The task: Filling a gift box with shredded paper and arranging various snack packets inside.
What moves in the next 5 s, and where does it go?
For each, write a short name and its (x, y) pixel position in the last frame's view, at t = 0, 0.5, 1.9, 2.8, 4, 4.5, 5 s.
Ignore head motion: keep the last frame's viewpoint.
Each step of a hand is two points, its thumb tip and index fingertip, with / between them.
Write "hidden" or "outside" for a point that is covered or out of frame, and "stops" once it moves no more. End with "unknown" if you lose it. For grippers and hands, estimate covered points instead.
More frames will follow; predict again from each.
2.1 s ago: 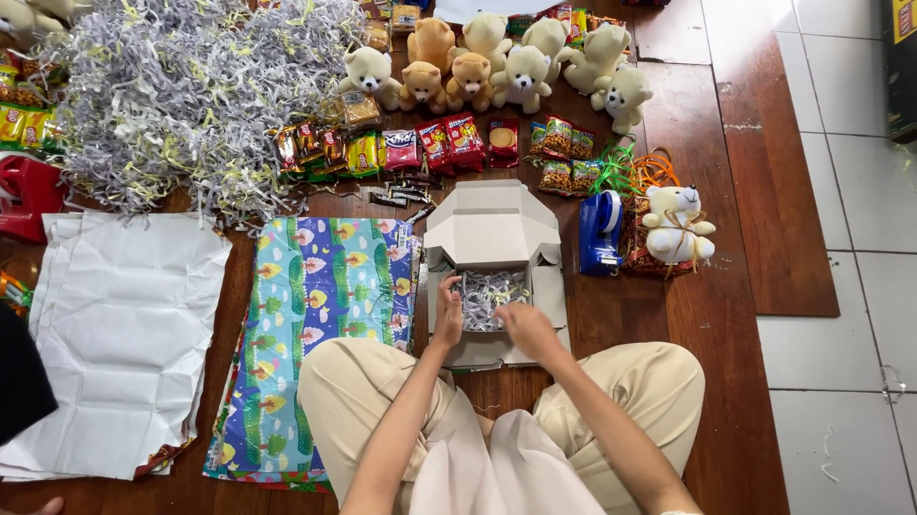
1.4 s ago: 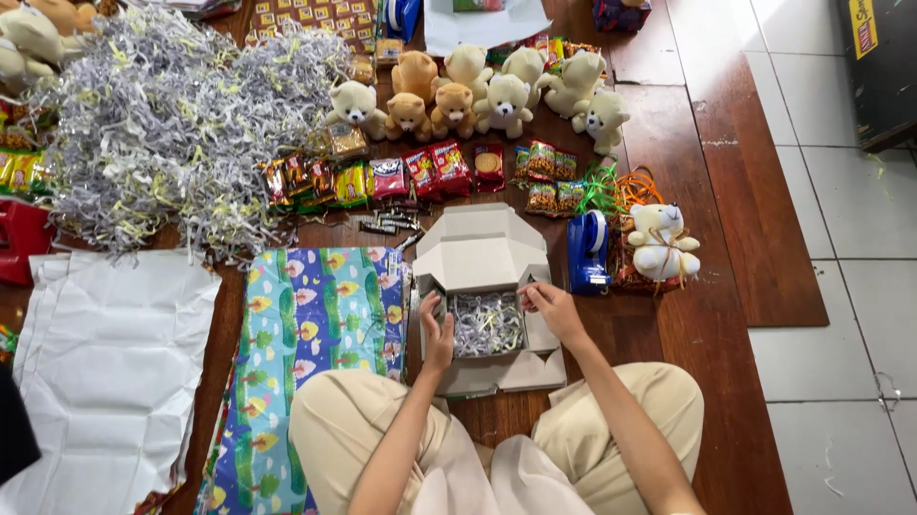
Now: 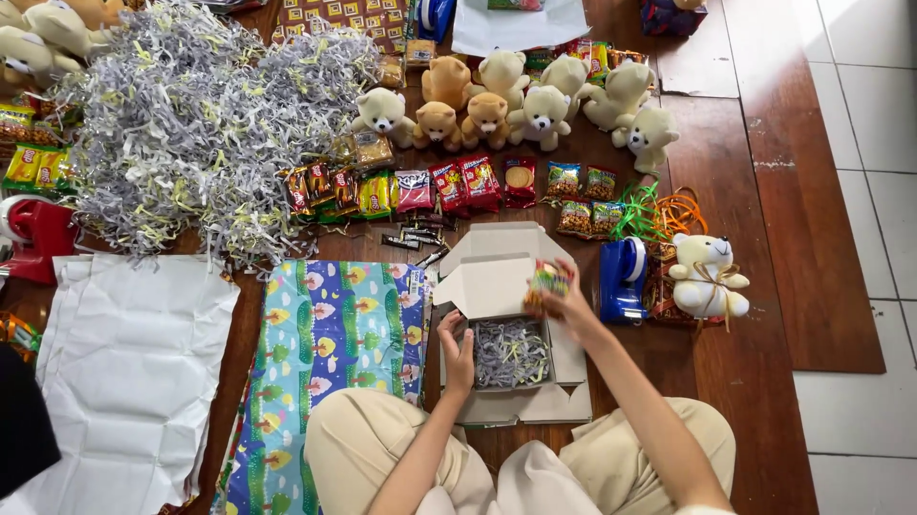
red-topped peanut packet: (547, 285) (553, 337) (530, 330) stops
right hand: (537, 294)/(555, 259) (558, 334)/(566, 315) (527, 341)/(523, 331) (532, 339)/(528, 336) (539, 341)/(529, 326) (532, 339)/(527, 323) (565, 274)/(564, 263)

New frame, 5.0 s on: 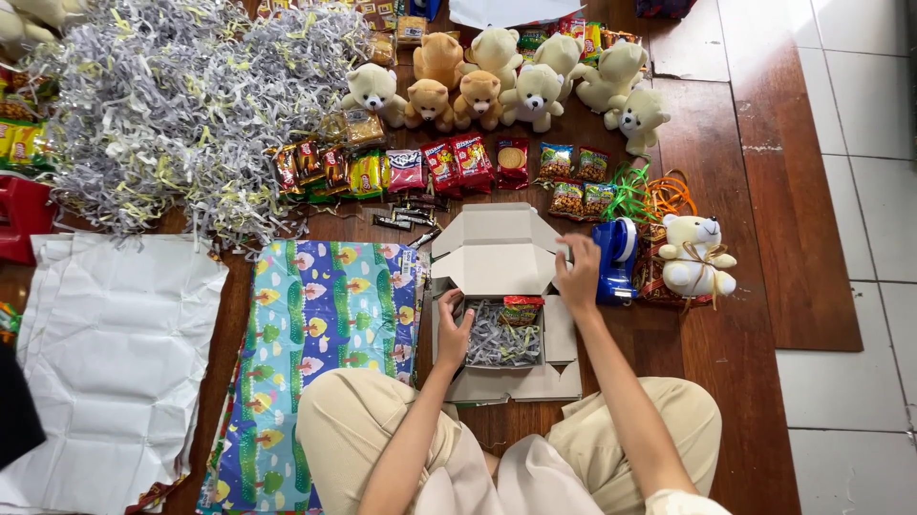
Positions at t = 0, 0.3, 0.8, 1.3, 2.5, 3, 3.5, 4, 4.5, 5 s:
green peanut packet: (567, 199) (567, 199) (567, 215) (566, 212) (513, 363) (508, 358) (587, 319) (520, 344) stops
left hand: (470, 309)/(458, 289) (471, 308)/(458, 289) (468, 307)/(456, 289) (464, 306)/(457, 290) (511, 365)/(500, 331) (507, 364)/(498, 327) (473, 335)/(466, 312) (468, 333)/(453, 309) stops
right hand: (556, 252)/(555, 241) (565, 210)/(558, 188) (579, 214)/(569, 202) (576, 229)/(567, 204) (506, 379)/(515, 335) (500, 384)/(516, 332) (572, 329)/(598, 311) (520, 357)/(521, 330) (494, 363)/(510, 337) (500, 353)/(511, 342)

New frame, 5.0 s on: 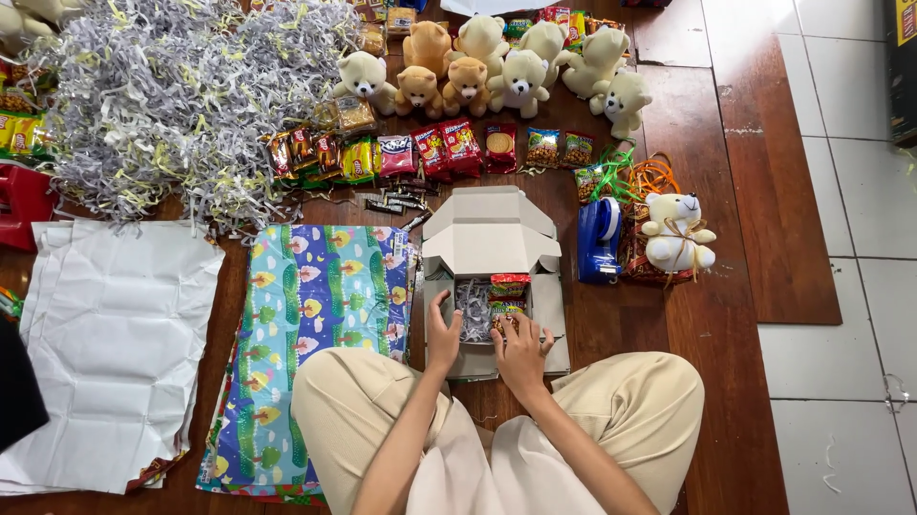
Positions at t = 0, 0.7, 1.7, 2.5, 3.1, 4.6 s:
red Biskuat packet: (430, 150) (430, 150) (430, 142) (446, 136) (397, 267) (472, 317)
red Biskuat packet: (460, 143) (460, 143) (460, 143) (460, 134) (400, 255) (541, 310)
left hand: (458, 308)/(447, 289) (460, 309)/(448, 289) (446, 131)/(425, 137) (468, 144)/(451, 115) (385, 260)/(400, 232) (474, 320)/(469, 298)
right hand: (489, 329)/(501, 320) (488, 327)/(493, 323) (554, 316)/(547, 302) (539, 313)/(540, 298) (535, 315)/(536, 298) (552, 315)/(555, 309)

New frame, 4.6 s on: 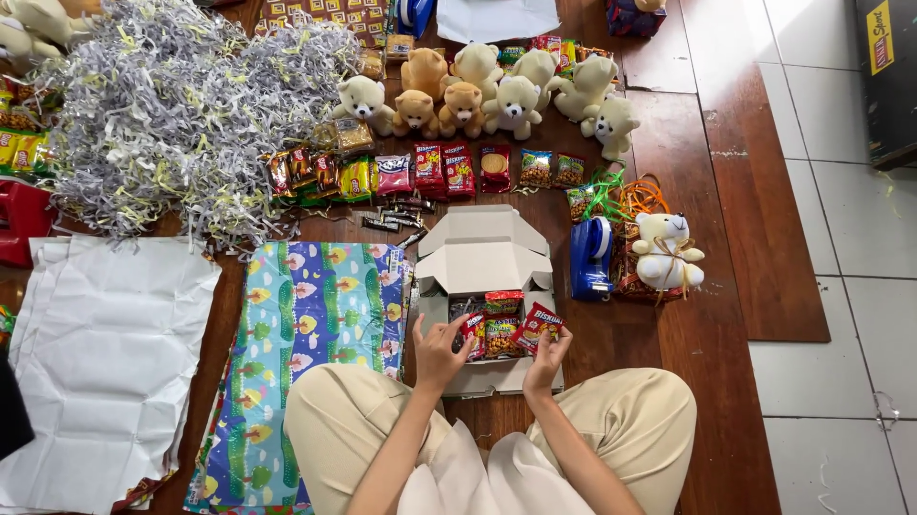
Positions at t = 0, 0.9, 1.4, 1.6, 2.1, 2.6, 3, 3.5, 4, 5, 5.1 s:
red Biskuat packet: (539, 326) (540, 321) (505, 287) (481, 285) (468, 295) stops
left hand: (472, 336)/(467, 314) (470, 332)/(469, 326) (469, 329)/(457, 300) (470, 331)/(457, 297) (469, 335)/(455, 298) (470, 335)/(455, 297) (472, 328)/(455, 297) (469, 329)/(455, 298) (457, 321)/(456, 298) stops
right hand: (550, 331)/(553, 326) (546, 326)/(554, 319) (510, 291)/(519, 280) (486, 286)/(484, 272) (482, 289)/(468, 288) (469, 297)/(459, 299) (491, 300)/(492, 294) (503, 309)/(495, 296) (492, 345)/(488, 341) (485, 337)/(474, 335) (494, 336)/(480, 335)

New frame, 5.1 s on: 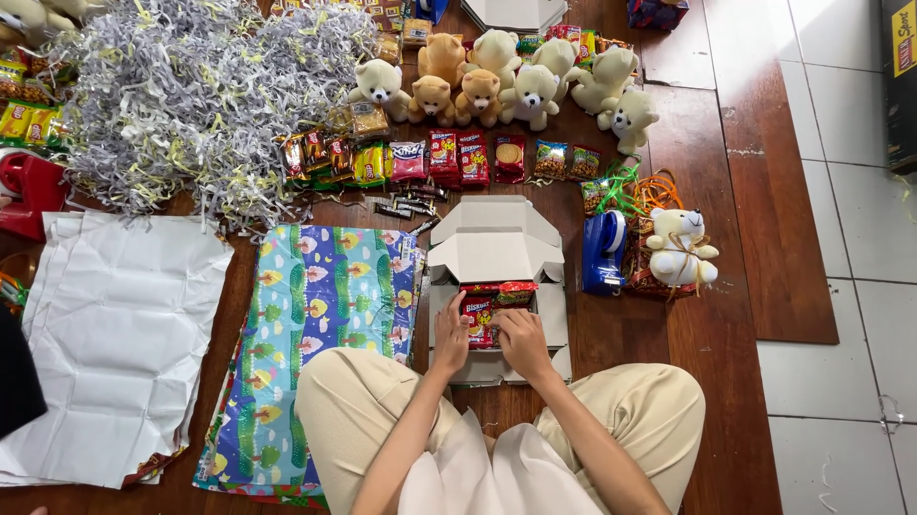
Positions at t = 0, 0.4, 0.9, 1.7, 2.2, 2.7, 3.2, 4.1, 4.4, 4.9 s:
brown and gold Siip packet: (340, 156) (340, 156) (340, 156) (340, 156) (340, 156) (335, 149) (339, 152) (349, 177) (373, 266) (485, 329)
yellow and green snack packet: (368, 163) (368, 163) (368, 163) (368, 163) (368, 163) (368, 163) (368, 163) (355, 162) (393, 247) (488, 306)
left hand: (464, 314)/(466, 290) (464, 313)/(465, 290) (479, 327)/(466, 290) (477, 325)/(467, 289) (385, 226)/(381, 213) (353, 166)/(316, 155) (345, 164)/(327, 164) (368, 181)/(345, 176) (403, 263)/(380, 254) (497, 353)/(479, 314)
right hand: (503, 328)/(489, 327) (470, 351)/(471, 346) (524, 317)/(550, 291) (525, 316)/(540, 294) (572, 293)/(569, 284) (570, 286)/(570, 277) (564, 285)/(570, 277) (558, 286)/(570, 274) (542, 291)/(552, 276) (484, 336)/(510, 299)

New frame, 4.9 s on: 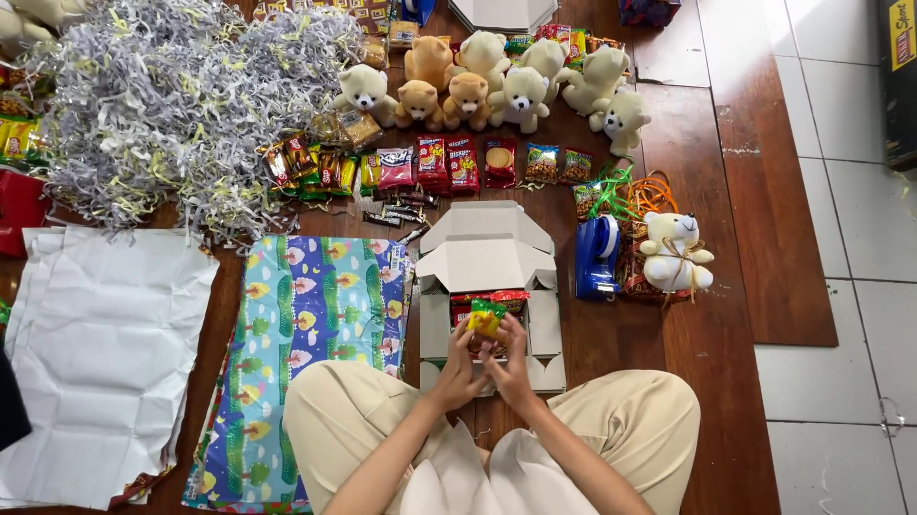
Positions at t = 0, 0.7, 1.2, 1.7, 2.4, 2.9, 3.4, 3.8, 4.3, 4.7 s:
brown and gold Siip packet: (483, 345) (476, 335) (486, 331) (468, 334) stops
yellow and green snack packet: (486, 320) (461, 325) (468, 334) (482, 333) stops
pink and white snack packet: (394, 167) (394, 167) (394, 167) (394, 167) (394, 167) (394, 167) (394, 167) (394, 167) (399, 167) (374, 174)
left hand: (496, 368)/(477, 329) (465, 326)/(461, 307) (456, 322)/(458, 306) (464, 328)/(454, 303) (469, 331)/(455, 303) (472, 331)/(455, 302) (466, 325)/(455, 301) (405, 250)/(405, 234) (419, 177)/(402, 156) (396, 177)/(367, 158)
right hand: (482, 352)/(508, 312) (473, 339)/(488, 319) (483, 334)/(498, 325) (469, 340)/(479, 330) (483, 343)/(480, 332) (509, 327)/(505, 321) (498, 335)/(492, 331) (542, 308)/(539, 300) (542, 300)/(542, 296) (544, 301)/(545, 295)

